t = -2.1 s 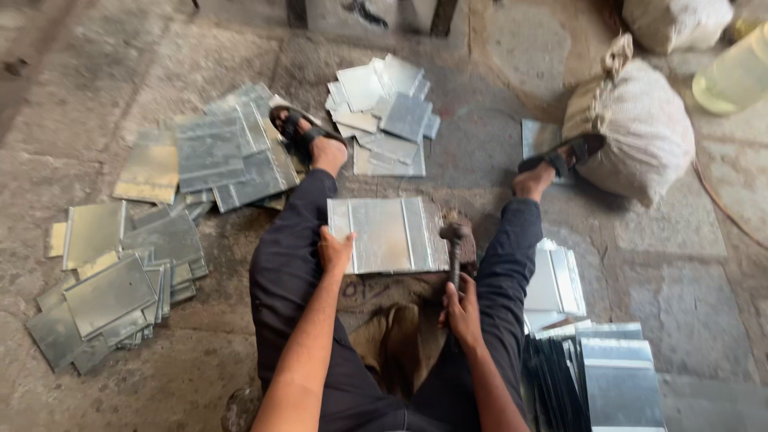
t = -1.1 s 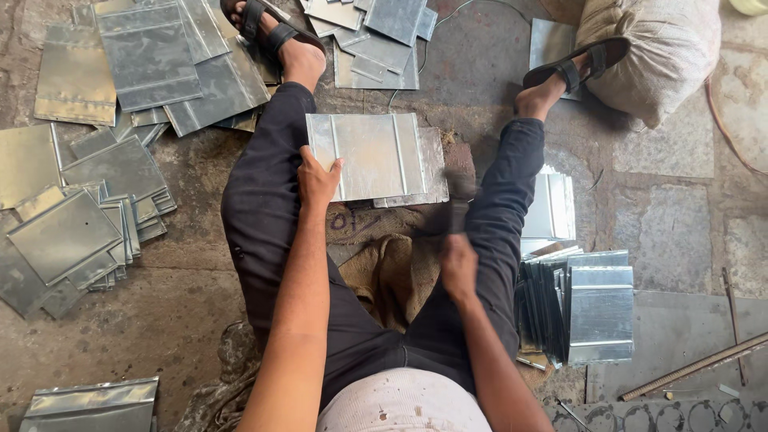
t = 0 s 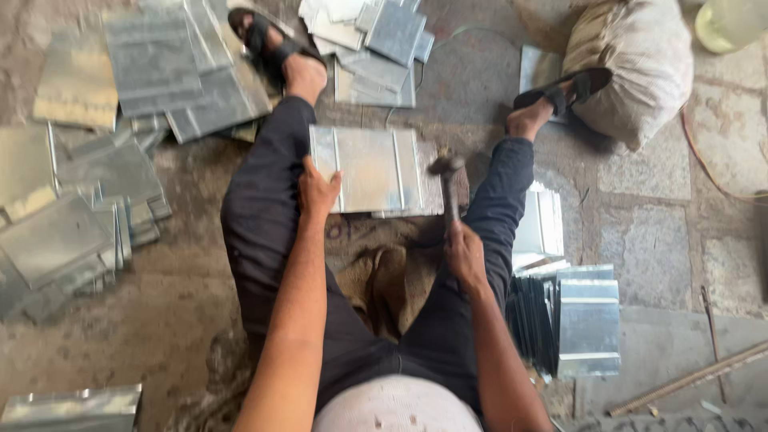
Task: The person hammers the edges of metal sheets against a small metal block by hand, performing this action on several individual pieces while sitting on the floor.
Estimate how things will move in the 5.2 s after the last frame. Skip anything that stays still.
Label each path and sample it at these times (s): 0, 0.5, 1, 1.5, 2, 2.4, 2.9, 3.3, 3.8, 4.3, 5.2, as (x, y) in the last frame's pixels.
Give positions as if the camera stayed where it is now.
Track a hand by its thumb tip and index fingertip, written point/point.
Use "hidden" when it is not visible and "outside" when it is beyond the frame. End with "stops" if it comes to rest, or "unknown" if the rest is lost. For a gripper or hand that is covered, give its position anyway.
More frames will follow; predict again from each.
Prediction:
hammer: (450, 198) (451, 189) (444, 175) (453, 176) (444, 170) (453, 151) (432, 152) (449, 163) (440, 175) (448, 198) (424, 231)
left hand: (340, 168)/(309, 152) (339, 167)/(312, 156) (338, 169)/(310, 155) (343, 174)/(315, 159) (342, 181)/(310, 160) (342, 180)/(311, 159) (342, 180)/(313, 160) (345, 179)/(313, 158) (345, 176)/(314, 160) (343, 174)/(317, 165) (339, 184)/(325, 182)
right hand: (454, 220)/(446, 238) (452, 218)/(444, 234) (450, 199)/(444, 219) (450, 202)/(442, 222) (450, 186)/(447, 205) (452, 180)/(447, 202) (444, 169)/(442, 188) (450, 182)/(445, 205) (448, 200)/(445, 220) (451, 223)/(446, 242) (417, 268)/(429, 243)

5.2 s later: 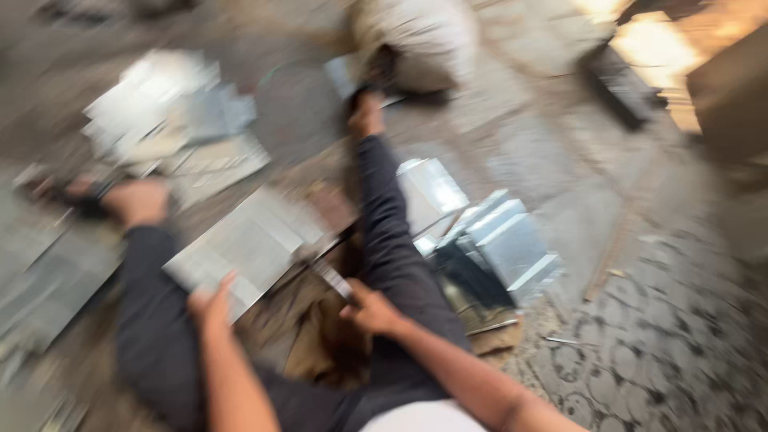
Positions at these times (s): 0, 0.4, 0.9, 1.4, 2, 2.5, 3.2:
ribbed metal sheet: (244, 252) (251, 238) (254, 237) (251, 234) (254, 238) (254, 239) (264, 238)
hammer: (330, 274) (340, 263) (357, 240) (349, 241) (429, 231) (441, 183) (467, 191)
left hand: (232, 276)/(219, 280) (231, 263)/(213, 263) (238, 257)/(201, 261) (236, 256)/(204, 263) (237, 258)/(197, 265) (237, 257)/(196, 264) (244, 258)/(197, 261)
right hand: (342, 311)/(341, 281) (348, 293)/(354, 291) (369, 284)/(368, 294) (365, 278)/(370, 273) (386, 248)/(386, 247) (414, 237)/(398, 238) (442, 230)/(412, 224)

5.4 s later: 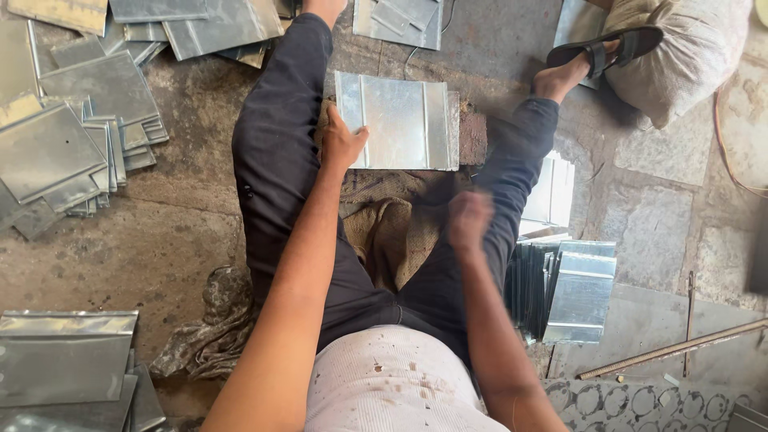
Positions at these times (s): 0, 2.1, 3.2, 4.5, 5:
ribbed metal sheet: (392, 124) (403, 132) (402, 141) stops
hammer: (494, 162) (575, 194) (597, 73) (472, 108) (502, 139)
left hand: (364, 130)/(330, 105) (378, 135)/(344, 114) (376, 144)/(344, 124) (375, 142)/(338, 119) (374, 145)/(337, 122)
right hand: (481, 201)/(480, 192) (509, 173)/(509, 168) (558, 167)/(530, 175) (480, 163)/(468, 177) (483, 170)/(474, 172)

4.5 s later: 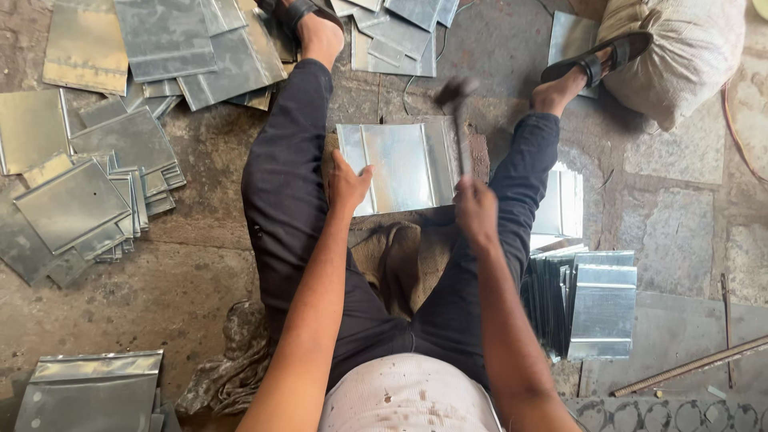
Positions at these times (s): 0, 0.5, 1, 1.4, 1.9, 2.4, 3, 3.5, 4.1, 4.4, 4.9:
ribbed metal sheet: (395, 169) (397, 172) (400, 173) (396, 167) (389, 140) (393, 137) (389, 139) (391, 135) (391, 139) (390, 140) (379, 137)
hammer: (461, 132) (492, 159) (578, 129) (479, 120) (561, 219) (597, 205) (509, 195) (508, 171) (497, 168) (484, 141) (434, 146)
left hand: (372, 170)/(336, 151) (371, 173)/(335, 153) (375, 172)/(339, 153) (370, 165)/(334, 146) (362, 139)/(337, 129) (368, 135)/(334, 117) (364, 137)/(338, 128) (369, 137)/(340, 122) (367, 140)/(341, 128) (366, 142)/(338, 129) (362, 140)/(328, 123)
right hand: (472, 183)/(463, 198) (475, 190)/(468, 192) (516, 187)/(494, 186) (488, 176)/(472, 191) (499, 237)/(502, 226) (537, 241)/(517, 238) (491, 233)/(482, 231) (475, 219)/(481, 214) (481, 201)/(468, 205) (490, 186)/(475, 199) (452, 176)/(447, 197)

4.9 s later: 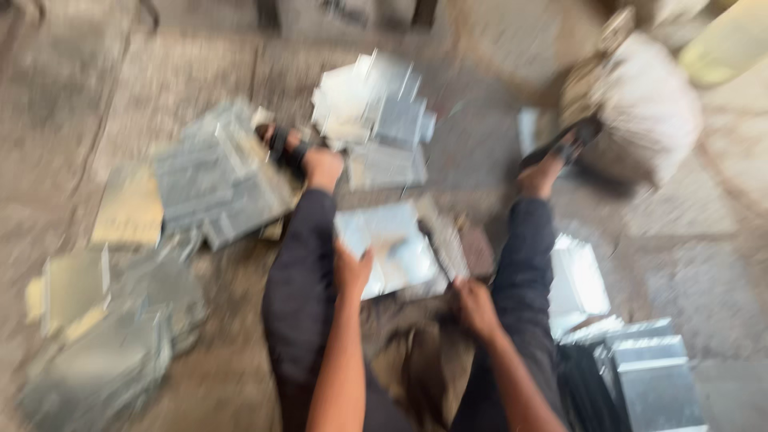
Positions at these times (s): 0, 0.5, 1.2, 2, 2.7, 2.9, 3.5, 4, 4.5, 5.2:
ribbed metal sheet: (386, 247) (399, 229) (404, 251) (380, 231) (417, 238) (415, 239) (404, 243) (409, 251) (400, 254) (385, 236)
hammer: (437, 253) (467, 229) (477, 252) (501, 296) (492, 303) (491, 305) (488, 299) (482, 298) (471, 294) (475, 294)
left hand: (371, 251)/(339, 240) (378, 230)/(344, 213) (376, 256)/(343, 242) (353, 248)/(335, 247) (391, 251)/(371, 246) (387, 241)/(371, 237) (388, 279)/(369, 279) (379, 258)/(359, 240) (370, 270)/(360, 260) (361, 248)/(352, 240)
right hand: (457, 280)/(455, 300) (471, 271)/(460, 281) (474, 292)/(466, 302) (497, 320)/(489, 333) (481, 329)/(485, 339) (476, 332)/(483, 342) (478, 327)/(481, 338) (479, 325)/(479, 339) (471, 323)/(475, 334) (480, 326)/(474, 343)

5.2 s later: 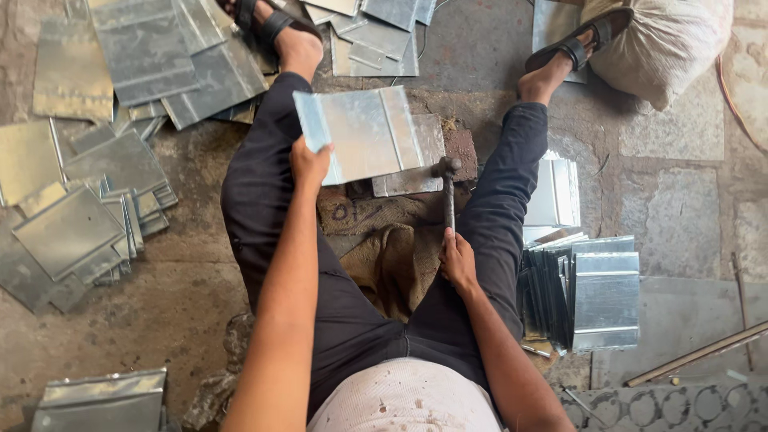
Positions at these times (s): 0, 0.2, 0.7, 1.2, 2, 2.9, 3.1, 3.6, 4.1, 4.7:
ribbed metal sheet: (359, 134) (369, 139) (363, 144) (365, 145) (368, 143) (373, 154) (375, 160) (372, 163) (371, 168) (373, 155)
hammer: (449, 198) (462, 190) (455, 186) (457, 183) (463, 187) (495, 129) (445, 155) (443, 138) (458, 128) (438, 190)
left hand: (332, 147)/(322, 138) (338, 146)/(326, 135) (336, 149)/(323, 137) (338, 150)/(324, 138) (340, 153)/(325, 140) (343, 166)/(329, 155) (342, 167)/(329, 157) (341, 171)/(327, 161) (341, 179)/(320, 162) (347, 161)/(323, 148)
right hand: (451, 229)/(444, 246) (465, 234)/(452, 243) (464, 220)/(456, 239) (466, 224)/(458, 241) (457, 223)/(456, 237) (479, 178)/(465, 197) (458, 178)/(456, 201) (457, 175)/(453, 200) (461, 169)/(453, 193) (448, 221)/(448, 241)

